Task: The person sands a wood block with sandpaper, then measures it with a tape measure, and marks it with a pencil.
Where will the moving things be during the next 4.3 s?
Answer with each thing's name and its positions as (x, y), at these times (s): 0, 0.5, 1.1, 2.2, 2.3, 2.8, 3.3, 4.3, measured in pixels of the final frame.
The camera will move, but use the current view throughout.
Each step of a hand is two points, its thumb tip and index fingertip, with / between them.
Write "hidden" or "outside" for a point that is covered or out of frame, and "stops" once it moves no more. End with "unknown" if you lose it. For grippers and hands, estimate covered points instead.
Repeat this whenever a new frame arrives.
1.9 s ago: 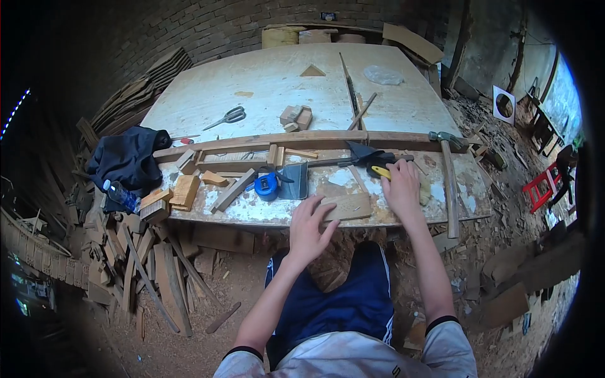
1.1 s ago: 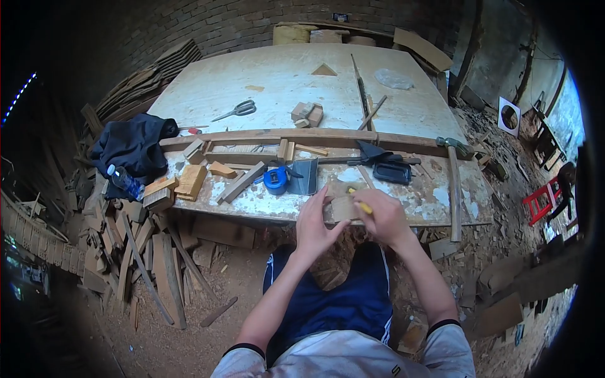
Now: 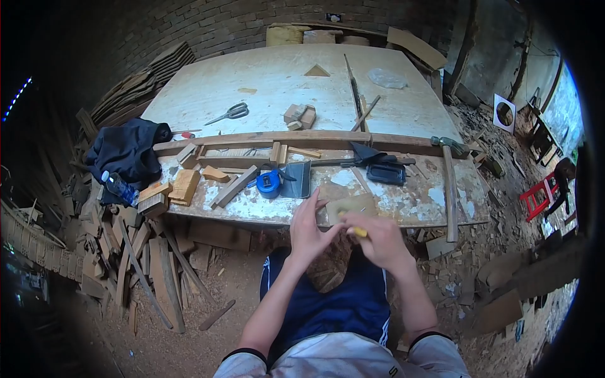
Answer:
yellow-handled paintbrush: (352, 225) (349, 232) (341, 226) (346, 226) (342, 236) (346, 238) (355, 231) (355, 231)
left hand: (338, 224)/(318, 186) (340, 226)/(318, 188) (335, 227)/(317, 189) (338, 225)/(326, 197) (337, 227)/(330, 202) (337, 229)/(333, 212) (340, 218)/(336, 211) (340, 218)/(339, 210)
right hand: (356, 235)/(346, 223) (352, 240)/(346, 233) (340, 236)/(332, 227) (344, 242)/(335, 235) (345, 243)/(336, 236) (350, 254)/(338, 248) (354, 247)/(350, 240) (353, 245)/(353, 240)

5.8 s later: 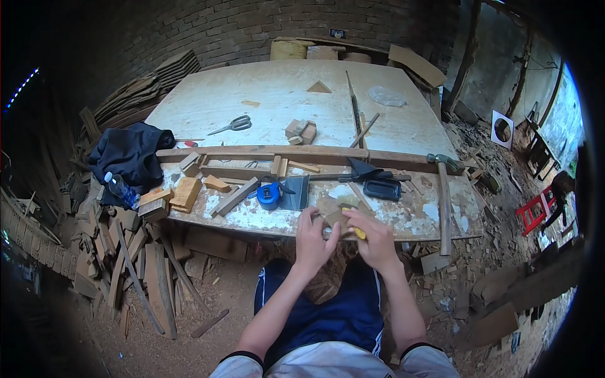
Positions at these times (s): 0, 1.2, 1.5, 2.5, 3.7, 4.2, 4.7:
yellow-handled paintbrush: (354, 221) (346, 246) (345, 247) (341, 249) (355, 233) (356, 226) (359, 231)
left hand: (336, 226)/(325, 219) (342, 239)/(318, 197) (341, 239)/(318, 196) (340, 237)/(317, 197) (341, 240)/(318, 196) (340, 239)/(317, 196) (339, 241)/(332, 215)
right hand: (357, 231)/(350, 223) (353, 254)/(341, 243) (349, 252)/(339, 241) (352, 250)/(345, 246) (360, 243)/(349, 232) (359, 236)/(346, 224) (366, 242)/(353, 231)

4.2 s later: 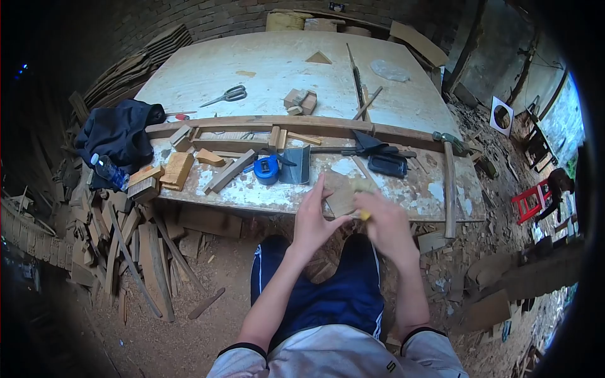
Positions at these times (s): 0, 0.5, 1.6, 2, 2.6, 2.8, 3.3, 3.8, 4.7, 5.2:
flat wood block: (345, 199) (350, 200) (356, 190) (352, 191) (356, 188) (354, 190) stops
yellow-handled paintbrush: (364, 204) (367, 210) (355, 226) (378, 203) (358, 217) (370, 210) (372, 209) (397, 189) (421, 200) (419, 194)
left hand: (345, 217)/(321, 170) (343, 220)/(336, 191) (332, 207)/(336, 192) stops
right hand: (367, 215)/(354, 202) (374, 222)/(361, 209) (357, 241)/(353, 236) (378, 214)/(374, 208) (362, 229)/(355, 221) (367, 220)/(363, 210) (371, 217)/(368, 213) (398, 196)/(396, 191) (432, 200)/(432, 195) (431, 195)/(433, 190)

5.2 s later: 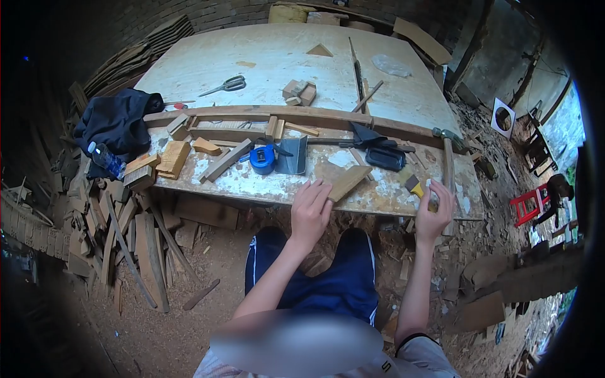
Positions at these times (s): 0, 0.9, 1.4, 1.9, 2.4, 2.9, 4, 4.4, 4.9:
flat wood block: (348, 182) (344, 188) (341, 188) (341, 188) (341, 188) (341, 188) (332, 189) (324, 191) (325, 190)
blue-gray sandpaper: (291, 156) (291, 156) (291, 156) (291, 156) (291, 156) (292, 148) (341, 163) (346, 184) (348, 184)
left hand: (326, 199)/(329, 185) (328, 211)/(327, 194) (304, 198)/(303, 184) (262, 175)/(254, 162) (275, 165)/(258, 144) (301, 164)/(295, 159) (329, 202)/(311, 162) (328, 204)/(298, 158) (332, 206)/(298, 159)
right hand: (429, 190)/(431, 186) (419, 190)/(421, 186) (419, 189)/(421, 186) (419, 189)/(420, 186) (419, 190)/(420, 186) (419, 189)/(420, 187) (355, 191)/(348, 170) (344, 203)/(337, 187) (350, 200)/(337, 187)

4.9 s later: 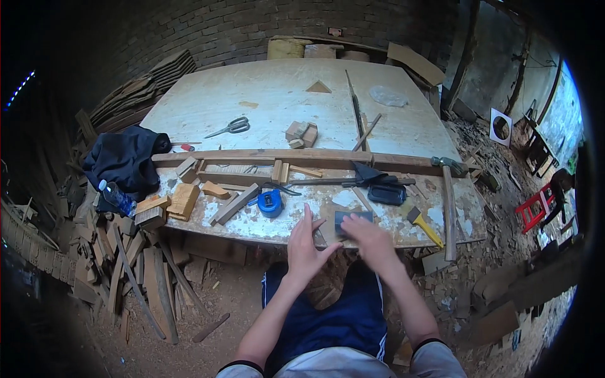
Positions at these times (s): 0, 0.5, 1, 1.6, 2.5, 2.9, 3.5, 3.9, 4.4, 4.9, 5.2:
flat wood block: (330, 230) (335, 229) (330, 230) (332, 227) (332, 231) (345, 219) (331, 232) (336, 226) (329, 230) stops
blue-gray sandpaper: (352, 222) (358, 218) (352, 222) (353, 228) (351, 224) (337, 233) (348, 223) (346, 226) (348, 223) (344, 226) (342, 223)
right hand: (355, 238)/(342, 227) (362, 231)/(351, 221) (358, 237)/(345, 225) (355, 241)/(346, 230) (355, 237)/(346, 228) (341, 247)/(333, 237) (355, 232)/(346, 225) (347, 240)/(338, 230) (345, 235)/(339, 228) stops

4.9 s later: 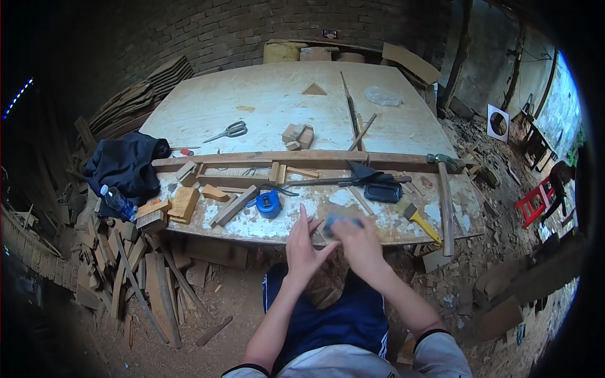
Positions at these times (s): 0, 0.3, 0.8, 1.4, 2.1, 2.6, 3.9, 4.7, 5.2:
flat wood block: (331, 227) (328, 230) (329, 230) (337, 225) (340, 218) (341, 217) (342, 217) (339, 218) (333, 226)
blue-gray sandpaper: (340, 224) (339, 221) (339, 220) (356, 203) (333, 232) (332, 233) (331, 232) (337, 226) (344, 219)
right hand: (341, 236)/(334, 228) (341, 233)/(336, 225) (340, 236)/(333, 228) (351, 221)/(346, 212) (344, 244)/(336, 235) (345, 241)/(335, 234) (345, 242)/(335, 235) (350, 238)/(336, 231) (354, 230)/(342, 221)

